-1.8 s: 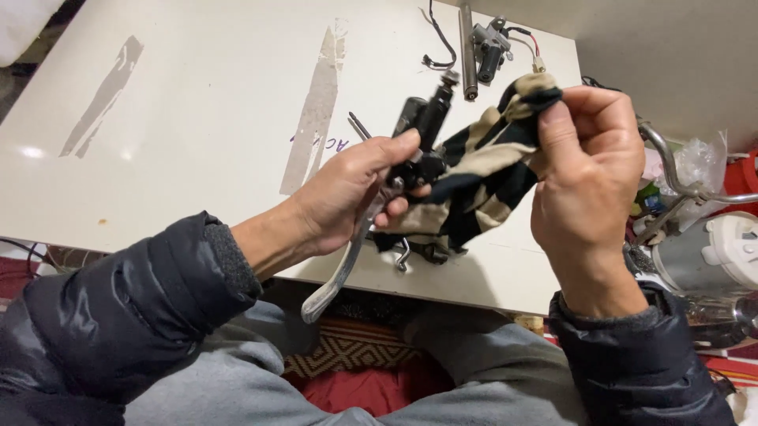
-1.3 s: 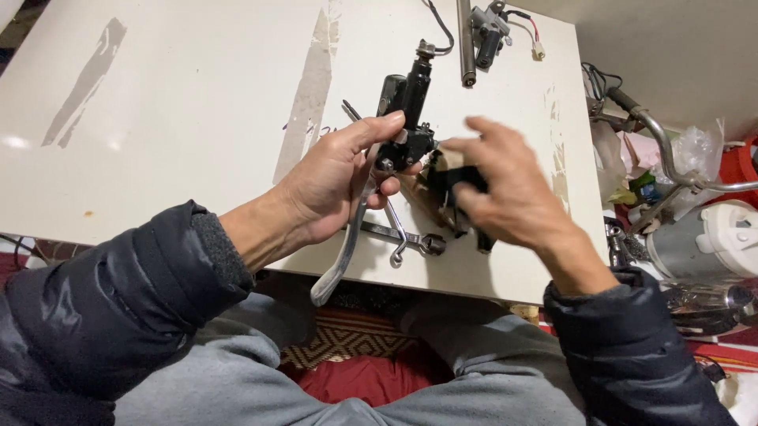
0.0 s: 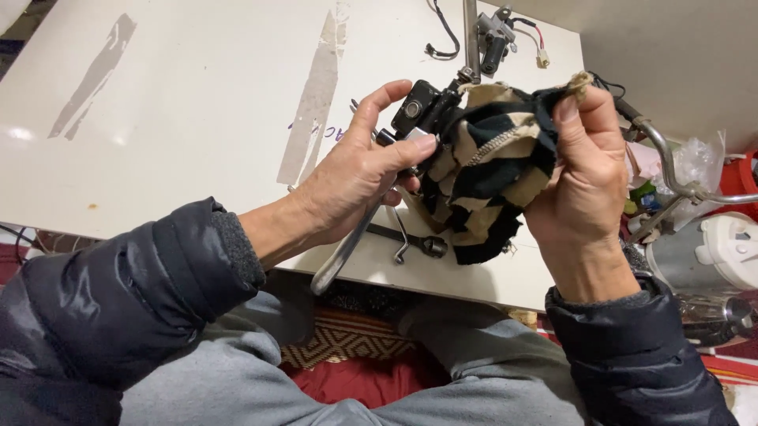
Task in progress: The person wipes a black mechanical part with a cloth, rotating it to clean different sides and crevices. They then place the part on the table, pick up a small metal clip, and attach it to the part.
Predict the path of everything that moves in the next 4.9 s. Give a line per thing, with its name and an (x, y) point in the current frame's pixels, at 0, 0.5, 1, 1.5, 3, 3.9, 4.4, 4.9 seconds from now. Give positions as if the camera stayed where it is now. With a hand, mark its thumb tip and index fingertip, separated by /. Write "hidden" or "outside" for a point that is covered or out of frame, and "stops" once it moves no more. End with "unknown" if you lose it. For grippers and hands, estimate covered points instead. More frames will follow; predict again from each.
black brake master cylinder with silver lever: (415, 128) (419, 119) (384, 97) (414, 107) (447, 126) (465, 128) (467, 132) (461, 130)
black and beige striped cloth: (488, 166) (472, 187) (468, 187) (466, 209) (449, 217) stops
left hand: (423, 147)/(411, 83) (428, 159)/(437, 152) (389, 125)/(387, 136) (412, 138)/(417, 106) (419, 148)/(440, 138) (434, 155)/(453, 149) (438, 167)/(458, 157) (427, 156)/(436, 147)
right hand: (569, 107)/(564, 103) (521, 125)/(517, 115) (593, 106)/(586, 100) (548, 119)/(552, 98) (490, 156)/(494, 134) (488, 167)/(480, 145) (488, 167)/(482, 128) (485, 159)/(477, 136)

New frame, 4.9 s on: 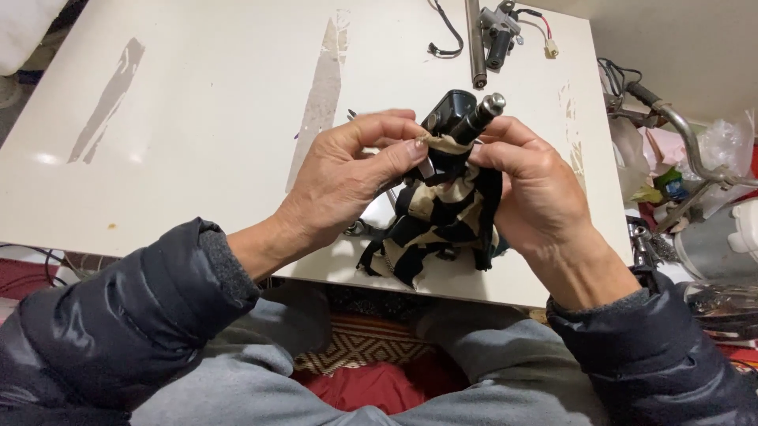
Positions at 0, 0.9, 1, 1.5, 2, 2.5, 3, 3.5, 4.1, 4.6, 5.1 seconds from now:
black brake master cylinder with silver lever: (448, 128) (444, 119) (444, 119) (450, 124) (447, 125) (439, 130) (414, 115) (418, 114) (421, 119) (419, 120) (422, 133)
left hand: (416, 156)/(425, 146) (420, 146)/(412, 143) (403, 138)/(393, 138) (417, 149)/(405, 153) (411, 157)/(400, 154) (420, 170)/(428, 134) (419, 156)/(408, 131) (412, 134)/(410, 146) (416, 146)/(415, 136) (420, 154)/(413, 127) (428, 172)/(412, 139)
right hand: (477, 154)/(468, 132) (473, 150)/(469, 136) (473, 151)/(470, 139) (486, 150)/(483, 139) (475, 154)/(476, 143) (474, 154)/(482, 145) (505, 128)/(511, 110) (464, 153)/(462, 128) (479, 143)/(472, 131) (466, 144)/(460, 135) (460, 154)/(454, 141)

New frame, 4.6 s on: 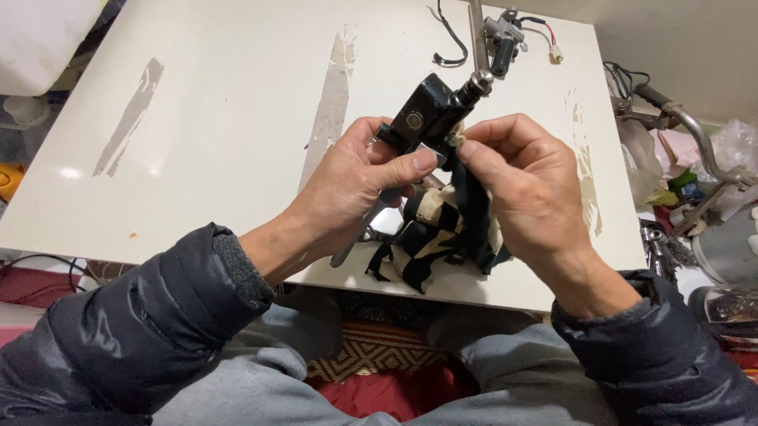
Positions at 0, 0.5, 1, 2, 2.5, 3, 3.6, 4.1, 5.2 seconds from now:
black brake master cylinder with silver lever: (420, 128) (424, 140) (420, 137) (424, 151) (421, 155) (412, 158) (409, 164) (409, 173) (404, 168)
black and beige striped cloth: (444, 225) (444, 227) (467, 214) (462, 220) (453, 222) (448, 220) (438, 216) (443, 219) (446, 207)
left hand: (422, 161)/(416, 134) (430, 178)/(415, 146) (428, 178)/(401, 144) (429, 192)/(398, 149) (421, 196)/(392, 150) (416, 193)/(386, 150) (409, 199)/(393, 154) (406, 203)/(396, 159) (368, 176)/(383, 153)
right hand: (467, 150)/(462, 141) (462, 160)/(455, 147) (525, 124)/(533, 106) (499, 137)/(500, 119) (470, 155)/(500, 119) (458, 174)/(450, 156) (451, 171)/(446, 174) (451, 167)/(443, 161) (479, 135)/(468, 124)

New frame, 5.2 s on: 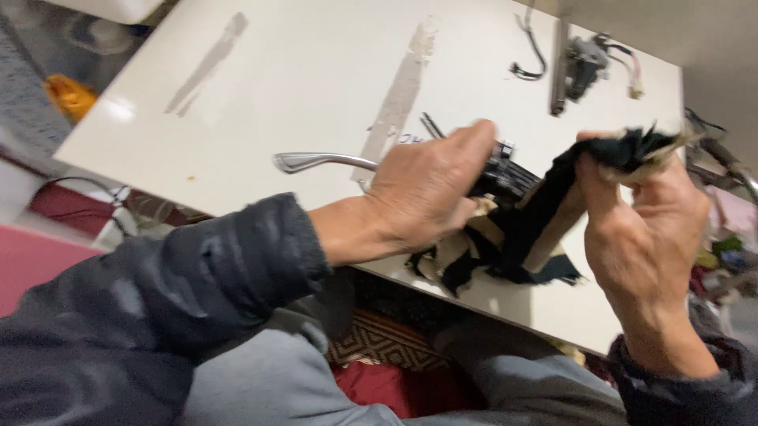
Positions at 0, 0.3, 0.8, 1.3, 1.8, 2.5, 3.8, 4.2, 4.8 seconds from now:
black brake master cylinder with silver lever: (495, 175) (505, 173) (514, 161) (518, 154) (522, 154) (522, 157) (515, 170) (523, 166) (512, 155)
black and beige striped cloth: (527, 225) (533, 235) (547, 241) (556, 231) (555, 234) (550, 233) (539, 240) (542, 239) (548, 237)
left hand: (452, 175)/(481, 156) (493, 186)/(486, 149) (511, 197)/(490, 145) (516, 196)/(492, 149) (526, 198)/(498, 142) (514, 195)/(495, 138) (499, 207)/(487, 158) (513, 198)/(501, 145) (498, 194)/(481, 146)
right hand: (586, 161)/(577, 147) (584, 173)/(565, 159) (594, 171)/(562, 192) (608, 181)/(585, 209) (599, 182)/(581, 196) (601, 186)/(580, 171) (578, 204)/(563, 204) (590, 186)/(565, 223) (598, 186)/(579, 178)

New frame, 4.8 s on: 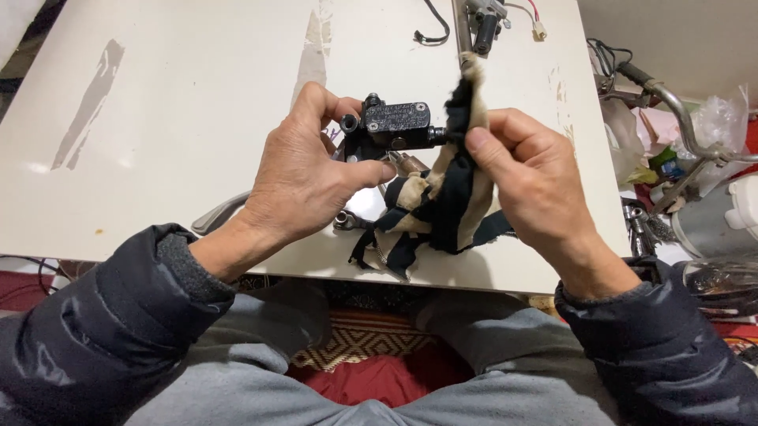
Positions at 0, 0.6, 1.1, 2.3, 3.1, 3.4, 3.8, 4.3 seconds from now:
black brake master cylinder with silver lever: (384, 128) (382, 130) (386, 134) (401, 143) (396, 143) (408, 155) (401, 149) (391, 132)
black and beige striped cloth: (444, 199) (446, 200) (438, 209) (440, 210) (428, 215) (429, 217) (430, 216) (447, 203)
left hand: (385, 170)/(349, 127) (385, 170)/(350, 126) (386, 175)/(352, 131) (396, 167)/(372, 116) (396, 178)/(367, 133) (391, 167)/(391, 110) (387, 179)/(368, 135) (399, 171)/(361, 133)
right hand: (473, 138)/(456, 134) (482, 138)/(465, 134) (470, 155)/(464, 137) (482, 157)/(484, 150) (453, 158)/(449, 147) (462, 150)/(461, 148) (460, 172)/(459, 159) (506, 120)/(501, 112)

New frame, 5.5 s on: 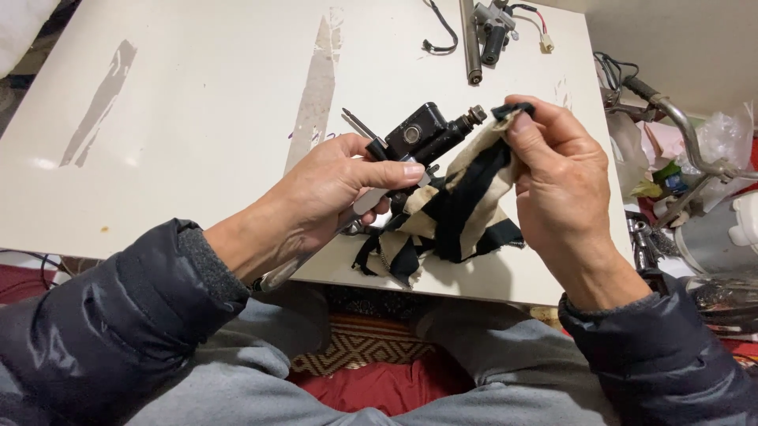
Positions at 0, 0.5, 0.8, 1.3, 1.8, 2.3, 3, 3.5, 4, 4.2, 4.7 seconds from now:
black brake master cylinder with silver lever: (409, 144) (411, 147) (412, 152) (397, 129) (417, 142) (415, 147) (410, 130) (416, 127) (410, 125) (415, 130) (407, 127)
black and beige striped cloth: (456, 204) (452, 206) (452, 210) (445, 207) (448, 213) (441, 217) (436, 212) (432, 219) (418, 222) (425, 222) (422, 218)
left hand: (412, 171)/(392, 165) (415, 179)/(393, 161) (419, 188)/(388, 156) (400, 146)/(398, 154) (425, 164)/(425, 169) (424, 170)/(416, 162) (401, 137)/(415, 141) (404, 148)/(419, 127) (407, 146)/(417, 123) (407, 155)/(413, 123) (391, 128)/(411, 140)
right hand: (518, 123)/(508, 102) (496, 132)/(485, 113) (491, 136)/(485, 140) (490, 140)/(489, 123) (473, 142)/(484, 128) (462, 147)/(468, 140) (468, 153)/(462, 135) (466, 167)/(464, 155) (442, 173)/(436, 144) (450, 178)/(439, 158) (457, 158)/(450, 134)

